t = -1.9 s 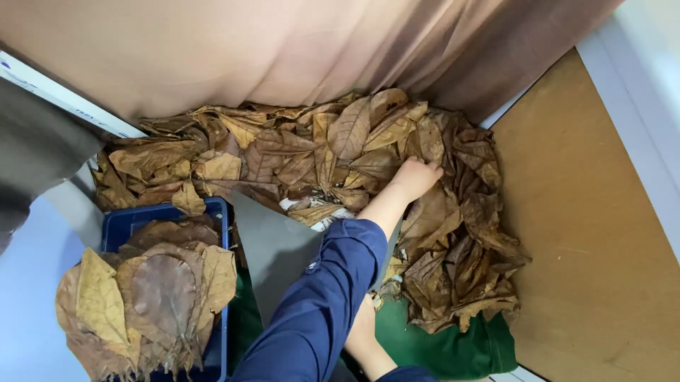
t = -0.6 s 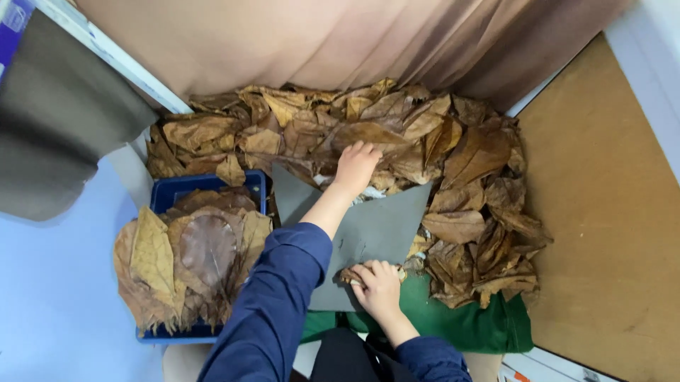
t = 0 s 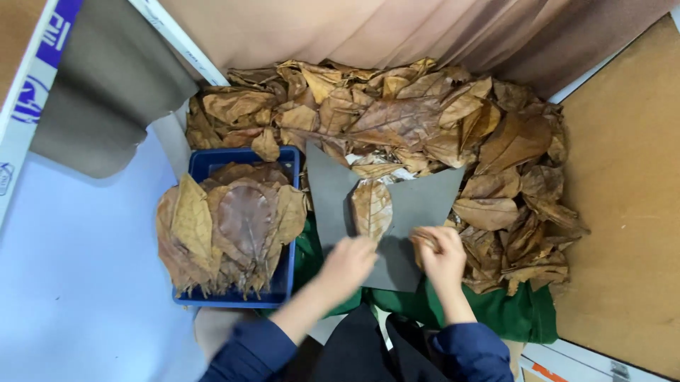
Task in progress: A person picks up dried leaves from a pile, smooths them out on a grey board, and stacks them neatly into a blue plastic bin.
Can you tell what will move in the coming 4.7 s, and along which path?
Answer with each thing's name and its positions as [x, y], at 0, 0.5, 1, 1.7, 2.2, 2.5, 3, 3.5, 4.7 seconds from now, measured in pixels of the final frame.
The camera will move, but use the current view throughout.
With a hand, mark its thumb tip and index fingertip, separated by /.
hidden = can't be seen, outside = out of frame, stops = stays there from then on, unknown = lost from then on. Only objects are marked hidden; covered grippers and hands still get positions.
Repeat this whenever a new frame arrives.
crumpled brown-stained wiping cloth: [425, 242] [388, 186] [391, 192] [379, 195] [395, 186] [419, 222] [430, 243] [436, 242] [383, 242]
oval dried leaf, purple-brown with tan underside: [372, 209] [368, 214] [382, 230] [379, 229] [382, 227] [383, 224] [382, 225] [408, 220] [381, 222]
left hand: [370, 267]/[373, 249] [383, 284]/[371, 252] [390, 302]/[381, 265] [390, 304]/[380, 263] [400, 279]/[387, 263] [392, 263]/[389, 263] [380, 265]/[382, 268] [369, 254]/[367, 255] [387, 309]/[377, 271]
right hand: [424, 240]/[421, 230] [383, 190]/[386, 181] [388, 188]/[384, 187] [376, 188]/[374, 187] [387, 188]/[391, 181] [416, 214]/[419, 207] [432, 235]/[435, 229] [435, 237]/[439, 230] [377, 239]/[375, 235]

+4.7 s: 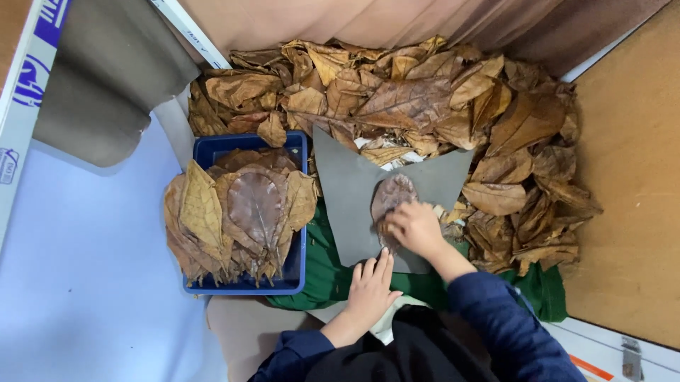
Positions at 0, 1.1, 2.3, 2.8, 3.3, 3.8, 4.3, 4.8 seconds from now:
crumpled brown-stained wiping cloth: [395, 227] [385, 232] [382, 213] [412, 222] [414, 232] [401, 224] [401, 226] [433, 229]
oval dried leaf, purple-brown with tan underside: [393, 207] [393, 202] [390, 203] [390, 213] [338, 200] [197, 203] [202, 201] [202, 201]
large pointed reddish-brown dried leaf: [405, 101] [405, 101] [405, 101] [405, 101] [405, 101] [405, 101] [411, 106] [388, 149]
left hand: [400, 293]/[390, 255] [401, 291]/[391, 255] [403, 288]/[391, 253] [378, 219]/[361, 212] [327, 205]/[314, 211] [244, 167]/[243, 167] [359, 124]/[365, 110] [356, 208]/[364, 217]
right hand: [390, 223]/[387, 220] [381, 234]/[381, 227] [378, 214]/[379, 211] [415, 208]/[414, 204] [417, 228]/[417, 219] [404, 227]/[404, 217] [406, 231]/[405, 219] [445, 229]/[434, 216]

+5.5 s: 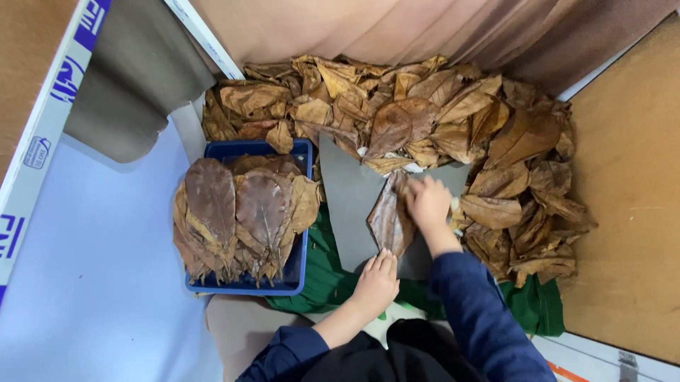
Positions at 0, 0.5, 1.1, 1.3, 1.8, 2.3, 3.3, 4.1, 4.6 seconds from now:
crumpled brown-stained wiping cloth: [412, 188] [400, 235] [397, 235] [388, 231] [385, 215] [390, 200] [379, 207] [383, 191] [380, 216]
left hand: [398, 279]/[395, 255] [377, 218]/[376, 213] [378, 204]/[374, 187] [371, 204]/[374, 191] [400, 285]/[395, 257] [377, 177]/[372, 172] [381, 247]/[377, 243] [395, 290]/[393, 258] [395, 287]/[392, 257]
right hand: [410, 190]/[409, 182] [401, 244]/[400, 232] [401, 243]/[401, 228] [393, 238]/[390, 226] [381, 215]/[383, 209] [389, 204]/[387, 194] [380, 211]/[375, 203] [378, 187]/[383, 189] [374, 220]/[376, 217]

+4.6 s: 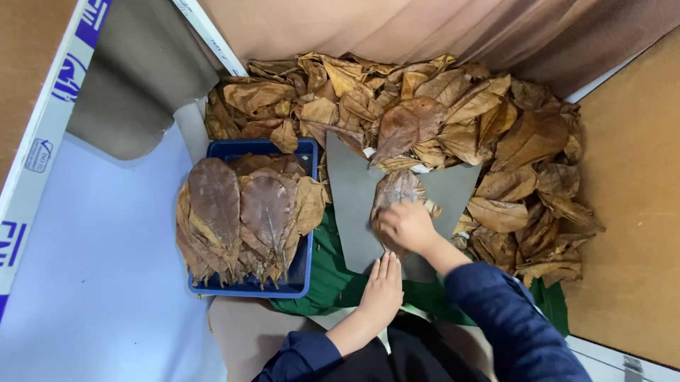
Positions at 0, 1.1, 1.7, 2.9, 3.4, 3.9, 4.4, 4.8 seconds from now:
crumpled brown-stained wiping cloth: [387, 218] [381, 230] [442, 209] [422, 188] [408, 204] [391, 226] [394, 238] [418, 182]
left hand: [400, 289]/[398, 259] [393, 281]/[396, 258] [407, 246]/[404, 247] [402, 291]/[396, 262] [397, 288]/[394, 261] [395, 286]/[394, 260] [392, 283]/[395, 261] [396, 274]/[394, 263]
right hand: [380, 222]/[382, 219] [376, 233]/[376, 229] [441, 200]/[445, 193] [423, 185]/[425, 180] [414, 197]/[406, 210] [386, 226]/[385, 224] [398, 234]/[392, 241] [419, 182]/[421, 173]

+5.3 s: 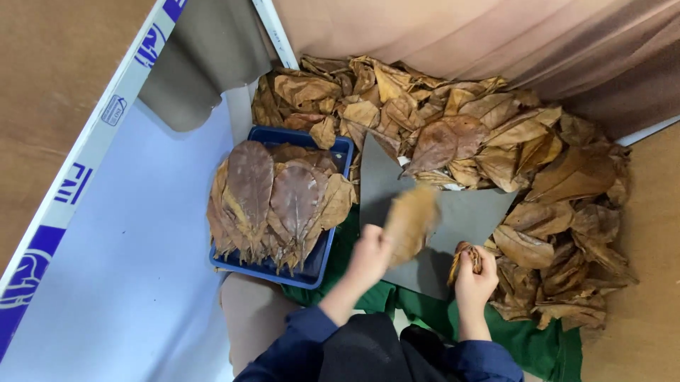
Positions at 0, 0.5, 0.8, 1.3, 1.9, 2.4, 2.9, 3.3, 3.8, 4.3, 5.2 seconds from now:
crumpled brown-stained wiping cloth: [464, 259] [448, 261] [438, 259] [440, 257] [449, 255] [447, 217] [438, 205] [424, 241] [426, 251] [437, 222] [432, 219]
large pointed reddish-brown dried leaf: [410, 223] [300, 193] stops
small rounded brown dried leaf: [435, 146] [435, 146] [435, 146] [442, 152] [436, 234] [430, 234] [430, 232] [432, 227] [433, 226] [429, 232] [427, 230]
left hand: [392, 237]/[386, 238] [311, 245]/[295, 225] [384, 196]/[375, 192] [413, 182]/[405, 177] [417, 293]/[420, 269] [423, 300]/[418, 268] stops
right hand: [468, 253]/[471, 248] [446, 254]/[452, 248] [437, 256]/[440, 246] [441, 256]/[441, 245] [459, 255]/[452, 245] [446, 213]/[448, 208] [436, 203]/[440, 199] [420, 244]/[420, 238] [425, 250]/[422, 247] [442, 220]/[447, 227] [428, 215]/[434, 219]

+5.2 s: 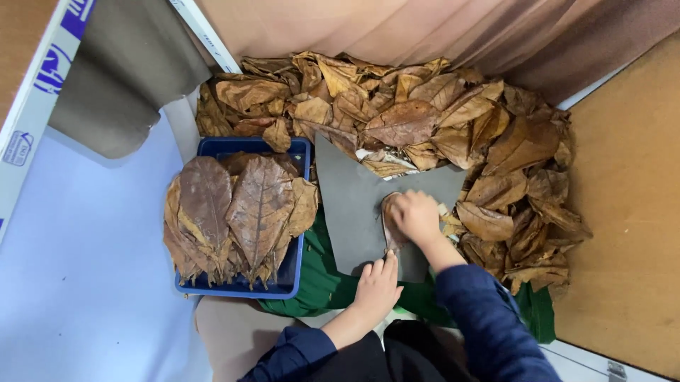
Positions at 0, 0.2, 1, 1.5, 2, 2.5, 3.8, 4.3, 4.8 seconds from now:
crumpled brown-stained wiping cloth: [398, 209] [399, 191] [423, 231] [393, 191] [399, 202] [411, 242] [411, 195] [396, 180] [388, 178]
small rounded brown dried leaf: [395, 221] [396, 219] [382, 214] stops
left hand: [401, 286]/[395, 255] [408, 261]/[403, 248] [384, 250]/[374, 243] [398, 279]/[387, 248] [396, 274]/[388, 248] [398, 268]/[389, 239] [405, 272]/[393, 241] [406, 277]/[392, 244] [407, 278]/[392, 244]
right hand: [394, 205]/[401, 208] [394, 189]/[399, 183] [420, 225]/[423, 218] [390, 193]/[395, 186] [394, 204]/[401, 200] [407, 244]/[404, 232] [409, 196]/[415, 192] [394, 184]/[399, 179] [385, 183]/[388, 177]

